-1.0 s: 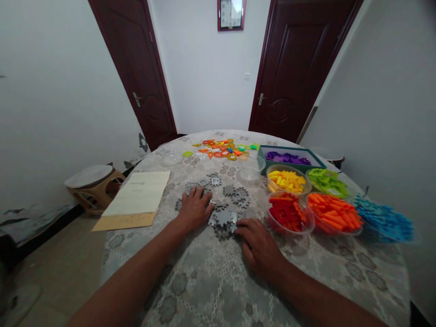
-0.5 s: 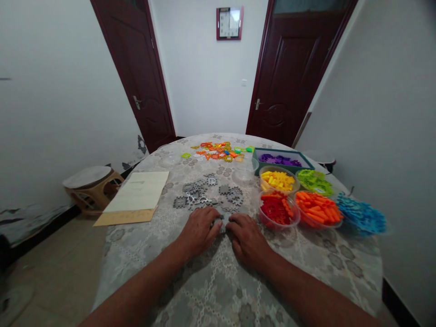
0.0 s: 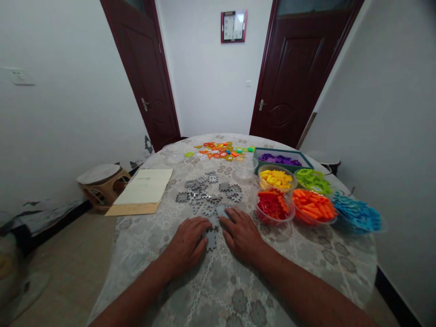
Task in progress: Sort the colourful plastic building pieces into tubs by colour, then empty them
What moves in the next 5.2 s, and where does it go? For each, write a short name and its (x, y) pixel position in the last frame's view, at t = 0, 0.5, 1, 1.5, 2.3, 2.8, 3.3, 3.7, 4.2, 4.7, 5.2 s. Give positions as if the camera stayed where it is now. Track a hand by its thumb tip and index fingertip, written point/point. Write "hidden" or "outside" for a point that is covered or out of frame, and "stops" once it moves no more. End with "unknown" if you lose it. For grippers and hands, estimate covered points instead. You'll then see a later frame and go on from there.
clear plastic tub for red pieces: (275, 210) (275, 210) (275, 210) (275, 210) (273, 206) (263, 202) (227, 194) (207, 183) (249, 194) (271, 205) (273, 208)
bunch of grey building pieces: (210, 200) (208, 197) (213, 195) (211, 191) (207, 189) stops
bunch of red building pieces: (273, 204) (273, 204) (273, 204) (273, 204) (272, 202) (263, 197) (222, 193) (208, 186) (207, 191) (207, 191) (212, 190)
left hand: (204, 239)/(211, 228) (204, 221)/(208, 214) (219, 208)/(222, 197) (214, 210)/(216, 206) (256, 211)/(260, 205) (249, 204)/(249, 203) (212, 195)/(214, 200) (196, 192)/(202, 195) (235, 201)/(236, 200) (259, 212)/(260, 206) (215, 192)/(214, 188)
right hand: (228, 231)/(222, 218) (230, 230)/(230, 227) (231, 229)/(227, 218) (228, 228)/(226, 221) (237, 228)/(232, 220) (234, 233)/(230, 229) (235, 230)/(228, 229) (235, 228)/(229, 227) (228, 241)/(222, 241) (231, 248)/(222, 245) (231, 231)/(226, 225)

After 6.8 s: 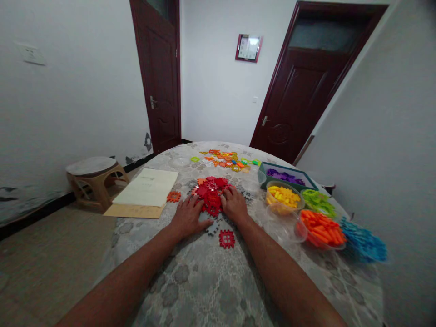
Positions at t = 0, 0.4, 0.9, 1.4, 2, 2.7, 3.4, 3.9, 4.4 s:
clear plastic tub for red pieces: (284, 225) (284, 225) (284, 225) (284, 225) (284, 225) (283, 237) (274, 230) stops
left hand: (211, 221)/(205, 203) (211, 225)/(208, 203) (217, 231)/(215, 216) (221, 223)/(217, 215) (247, 225)/(256, 214) (265, 230)/(269, 227) (248, 224)/(251, 217) (261, 224)/(265, 210) (264, 224)/(265, 217)
right hand: (222, 197)/(224, 191) (229, 203)/(230, 196) (234, 215)/(235, 210) (239, 216)/(239, 212) (243, 260)/(240, 257) (246, 284)/(245, 284) (247, 282)/(243, 282) (308, 246)/(300, 243) (337, 250)/(329, 244)

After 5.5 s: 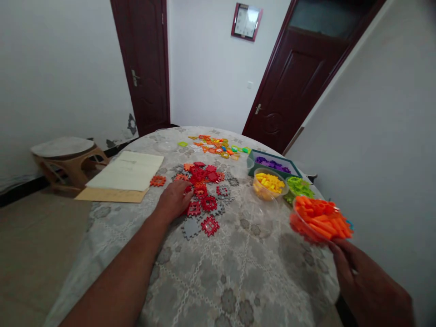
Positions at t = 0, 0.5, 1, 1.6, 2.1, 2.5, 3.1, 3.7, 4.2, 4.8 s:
clear plastic tub for orange pieces: (319, 222) (223, 197) (197, 188) (217, 174) (292, 167) (311, 212) (298, 223) (297, 219) stops
bunch of orange building pieces: (322, 218) (224, 191) (196, 189) (202, 201) (206, 199) (198, 194) (199, 195) (200, 196) (202, 190) (203, 190)
left hand: (191, 192)/(193, 187) (188, 182)/(193, 181) (167, 169)/(186, 177) (187, 180)/(191, 176) (191, 187)/(191, 181) (181, 185)/(180, 179) unknown
right hand: (339, 260)/(331, 241) (238, 209)/(236, 208) (209, 196)/(210, 199) (222, 189)/(221, 190) (307, 192)/(303, 191) (319, 230)/(315, 226) (308, 237)/(304, 229) (242, 243)/(236, 230) (201, 239)/(199, 221) (206, 231)/(204, 217)

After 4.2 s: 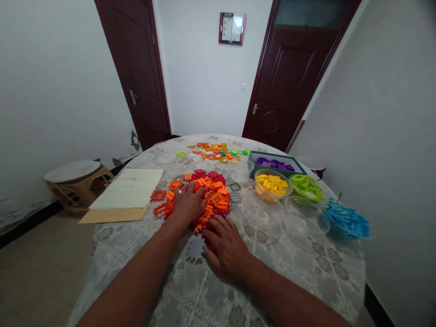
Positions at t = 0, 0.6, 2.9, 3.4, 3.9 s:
clear plastic tub for blue pieces: (346, 223) (346, 223) (346, 223) (344, 220) (360, 229)
bunch of orange building pieces: (204, 200) (206, 198) (196, 216) stops
bunch of blue building pieces: (347, 219) (347, 219) (347, 219) (345, 214) (362, 223)
left hand: (205, 199)/(204, 189) (213, 193)/(211, 183) unknown
right hand: (205, 253)/(202, 234) (210, 243)/(206, 229) (369, 245)/(365, 232) (355, 235)/(355, 231) (376, 251)/(375, 249)

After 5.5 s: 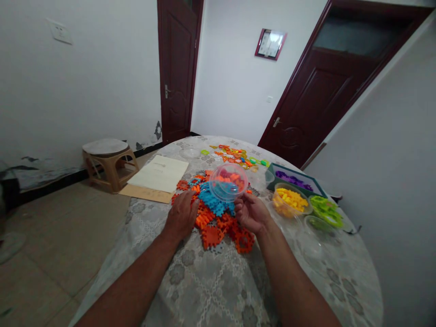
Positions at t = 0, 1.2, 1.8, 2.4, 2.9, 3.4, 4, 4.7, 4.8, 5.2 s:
clear plastic tub for blue pieces: (228, 183) (362, 254) (372, 258) stops
right hand: (240, 192)/(240, 196) (376, 268)/(378, 265) (238, 240)/(234, 227) (230, 238)/(225, 222) (230, 238)/(225, 221) (230, 238)/(224, 221) (230, 237)/(224, 221) (232, 237)/(226, 222) (232, 235)/(228, 221) (233, 232)/(234, 216)

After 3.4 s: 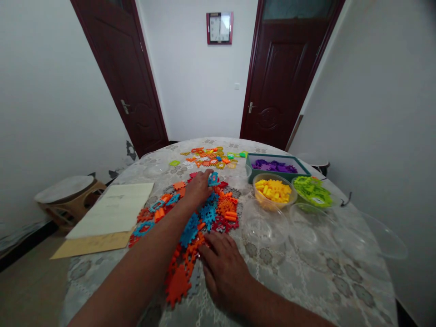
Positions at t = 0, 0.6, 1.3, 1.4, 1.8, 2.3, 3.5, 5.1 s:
clear plastic tub of yellow pieces: (273, 193) (273, 193) (273, 193) (273, 193) (273, 193) (273, 193) (273, 193) (265, 184)
bunch of blue building pieces: (202, 212) (197, 211) (194, 210) (194, 211) (187, 213) (184, 209) stops
left hand: (210, 187)/(212, 172) (200, 204)/(200, 194) (202, 212)/(203, 199) (197, 223)/(199, 209) (189, 264)/(192, 237) (193, 260)/(193, 236) (234, 264)/(240, 265) (207, 235)/(213, 228)
right hand: (209, 269)/(198, 249) (209, 267)/(198, 250) (211, 266)/(200, 250) (211, 264)/(202, 248) (211, 259)/(210, 238) (211, 260)/(207, 244) (294, 221)/(287, 213) (278, 197)/(280, 198)

